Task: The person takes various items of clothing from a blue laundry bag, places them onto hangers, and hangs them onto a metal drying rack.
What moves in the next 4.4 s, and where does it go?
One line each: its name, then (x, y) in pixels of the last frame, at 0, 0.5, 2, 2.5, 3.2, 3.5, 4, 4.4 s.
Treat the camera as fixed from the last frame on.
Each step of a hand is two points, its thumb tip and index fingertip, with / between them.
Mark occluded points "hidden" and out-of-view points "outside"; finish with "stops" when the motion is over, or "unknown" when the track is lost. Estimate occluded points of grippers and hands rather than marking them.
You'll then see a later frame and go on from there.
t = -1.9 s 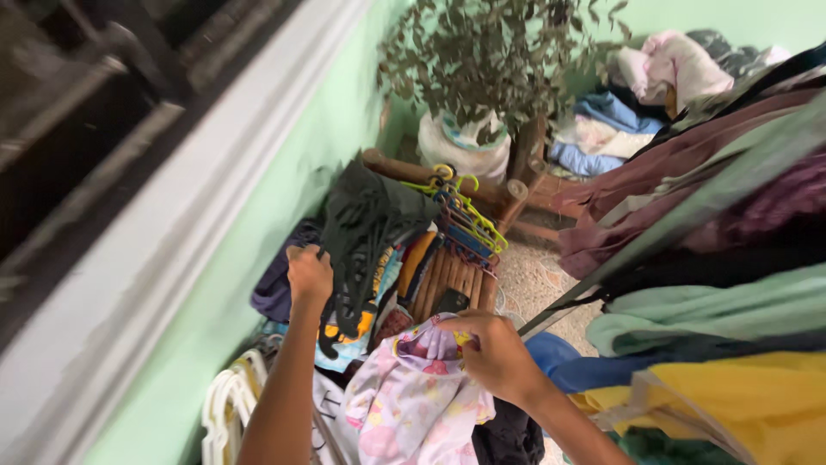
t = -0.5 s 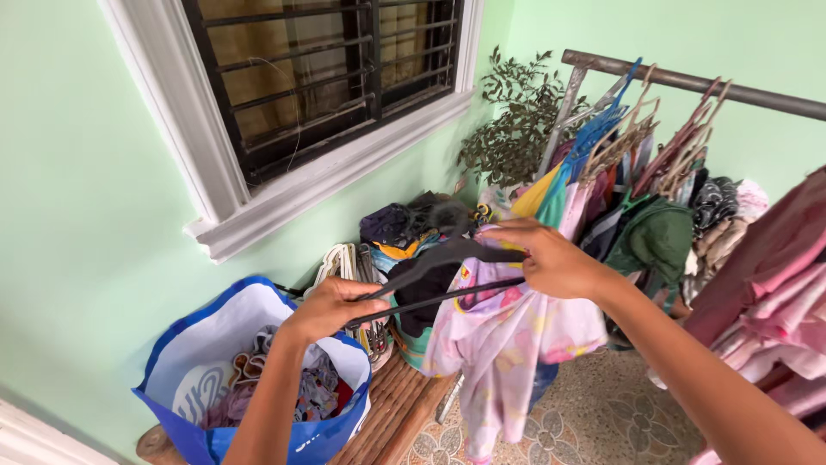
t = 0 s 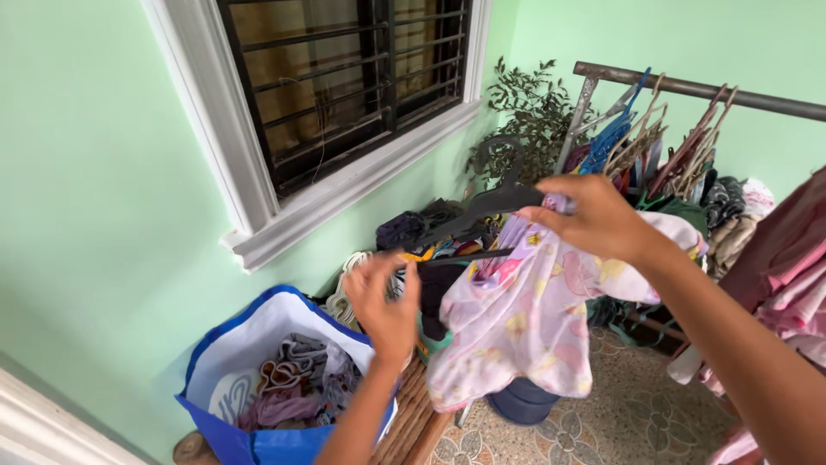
pale pink T-shirt with yellow and pink print: (529, 310) (571, 295) (507, 284) (796, 376) outside outside outside outside
black plastic hanger: (497, 207) (565, 207) (566, 162) outside outside outside outside outside
left hand: (421, 275)/(406, 259) (494, 280)/(487, 270) (537, 196)/(562, 142) (717, 275)/(762, 233) outside outside (822, 389)/(786, 365) (784, 324)/(760, 309)
right hand: (523, 222)/(523, 213) (600, 222)/(602, 206) (729, 264)/(741, 230) outside outside outside outside outside

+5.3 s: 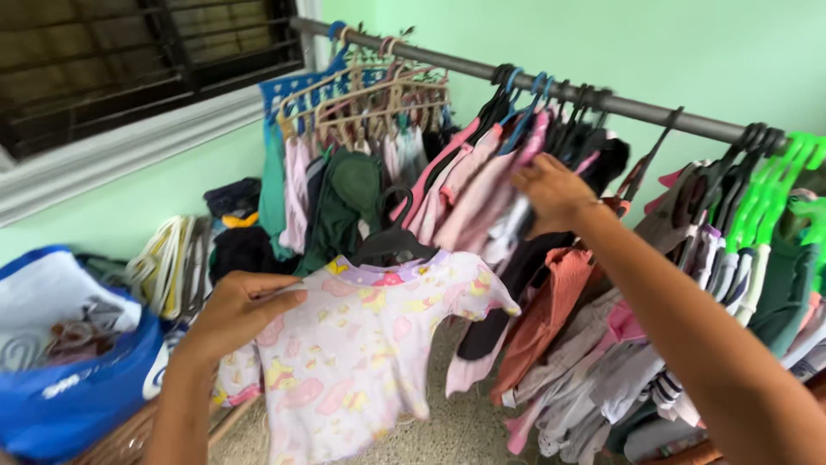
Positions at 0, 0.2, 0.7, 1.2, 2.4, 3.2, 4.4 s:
pale pink T-shirt with yellow and pink print: (355, 349) (369, 337) (462, 323) (478, 286) (532, 208) stops
black plastic hanger: (391, 242) (422, 247) (512, 205) (528, 186) (563, 130) stops
lilac shirt with black and orange pattern: hidden hidden hidden hidden hidden (85, 338) (159, 370)
bunch of pink, white and dark shirts on hangers: (542, 213) (568, 234) (607, 270) (613, 271) (352, 313) stops
left hand: (302, 301)/(302, 289) (326, 305)/(321, 287) (426, 256)/(425, 254) (483, 213)/(483, 209) (434, 327)/(443, 312) (143, 352)/(149, 351) (184, 371)/(180, 379)
right hand: (532, 242)/(511, 178) (573, 255)/(547, 197) (607, 279)/(586, 225) (607, 281)/(585, 230) (469, 267)/(453, 244) (202, 282)/(196, 282) (154, 357)/(153, 358)

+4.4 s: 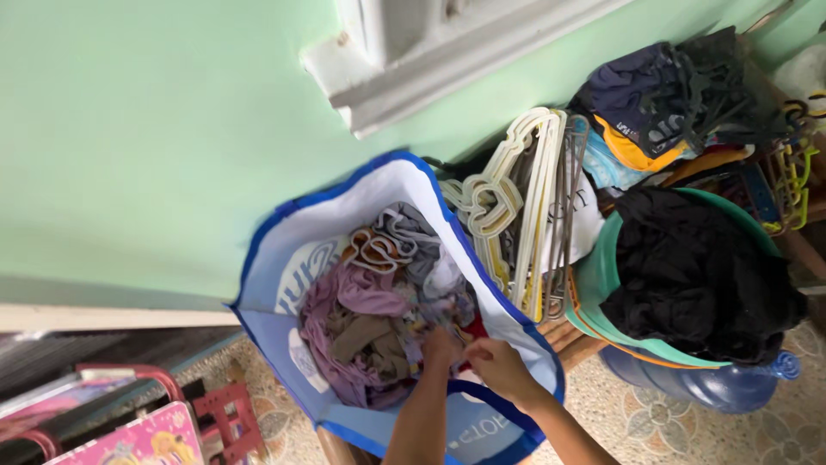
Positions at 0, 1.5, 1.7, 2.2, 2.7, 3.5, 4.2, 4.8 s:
lilac shirt with black and orange pattern: (436, 323) outside outside outside outside outside hidden hidden
left hand: (460, 335)/(449, 335) outside outside outside outside unknown
right hand: (472, 359)/(467, 356) outside outside outside outside outside outside unknown

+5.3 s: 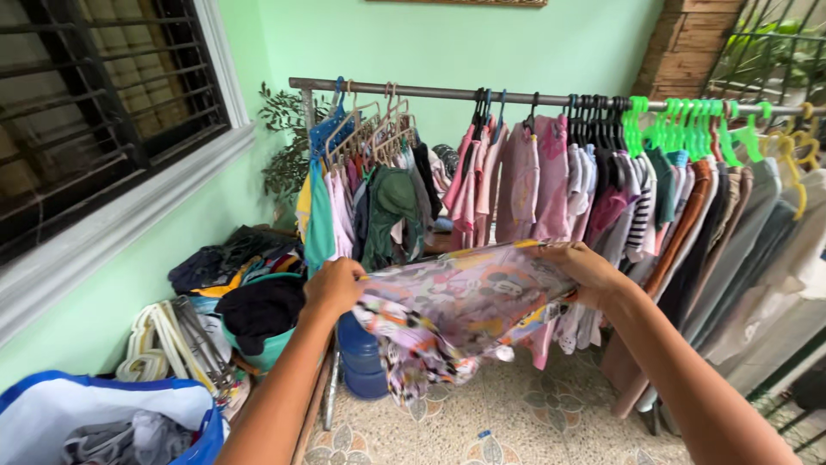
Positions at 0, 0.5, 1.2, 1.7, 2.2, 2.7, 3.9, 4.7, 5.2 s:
lilac shirt with black and orange pattern: (458, 307) (450, 332) (480, 373) (405, 331) (360, 373) (335, 339) (301, 318) (279, 311) (302, 282)
left hand: (358, 283)/(360, 274) (452, 318)/(460, 304) (418, 310)/(429, 309) (379, 249)/(394, 264) (323, 310)/(331, 312) (279, 252)/(291, 245) (235, 282)/(239, 272) (218, 238)/(226, 249) (248, 230)/(255, 227)
right hand: (538, 253)/(525, 257) (460, 258)/(441, 283) (537, 291)/(524, 301) (477, 278)/(486, 257) (384, 307)/(368, 306) (305, 240)/(288, 248) (275, 279)/(264, 278) (296, 258)/(286, 256) (331, 271)/(330, 258)

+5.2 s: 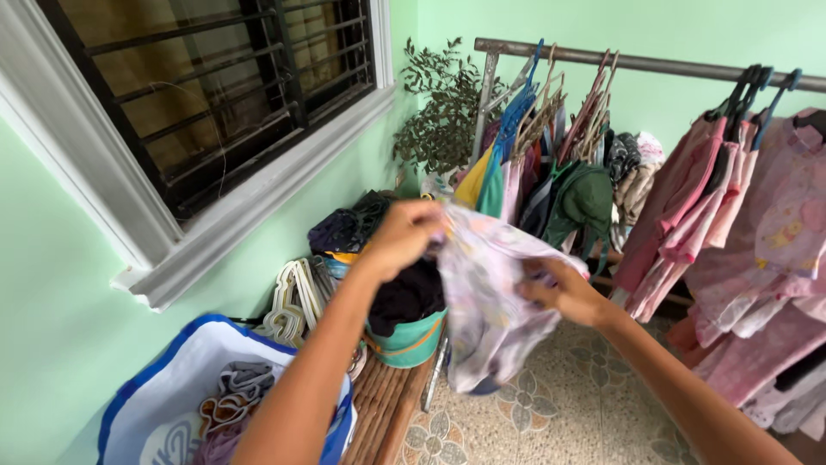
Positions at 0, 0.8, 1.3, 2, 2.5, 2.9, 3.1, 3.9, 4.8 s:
lilac shirt with black and orange pattern: (490, 297) (556, 307) (489, 284) (395, 335) (398, 289) (395, 283) (389, 279) (445, 238) (349, 237)
black plastic hanger: hidden hidden hidden hidden (376, 232) (371, 253) (369, 243) (344, 213) (275, 161)
left hand: (444, 229)/(450, 226) (523, 217)/(501, 200) (448, 239)/(446, 237) (369, 296)/(363, 298) (380, 247)/(375, 249) (370, 259)/(369, 261) (358, 250)/(359, 252) (275, 294)/(272, 283) (192, 258)/(178, 246)
right hand: (524, 289)/(516, 270) (566, 198)/(540, 206) (546, 245)/(534, 239) (439, 264)/(420, 256) (421, 263)/(405, 261) (422, 261)/(407, 262) (416, 256)/(402, 255) (426, 191)/(402, 179) (320, 172)/(319, 150)

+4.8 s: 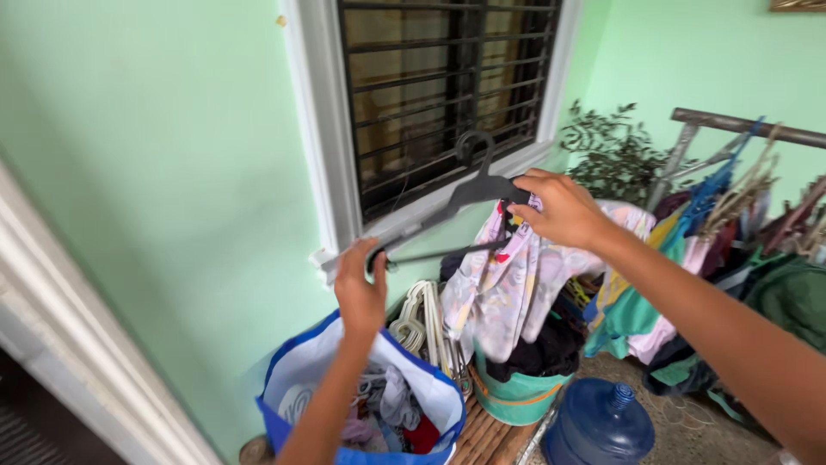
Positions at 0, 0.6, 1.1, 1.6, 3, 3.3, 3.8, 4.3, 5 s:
lilac shirt with black and orange pattern: (523, 278) (604, 343) (623, 333) (551, 337) outside outside outside outside outside
black plastic hanger: (478, 194) (599, 177) (680, 229) (628, 265) outside outside outside outside outside
left hand: (387, 258)/(381, 246) (609, 265)/(609, 251) (531, 291)/(534, 278) (470, 284)/(488, 270) outside outside outside outside outside
right hand: (513, 211)/(516, 191) (635, 207)/(642, 200) (712, 251)/(714, 244) (655, 286)/(660, 276) outside outside outside outside outside

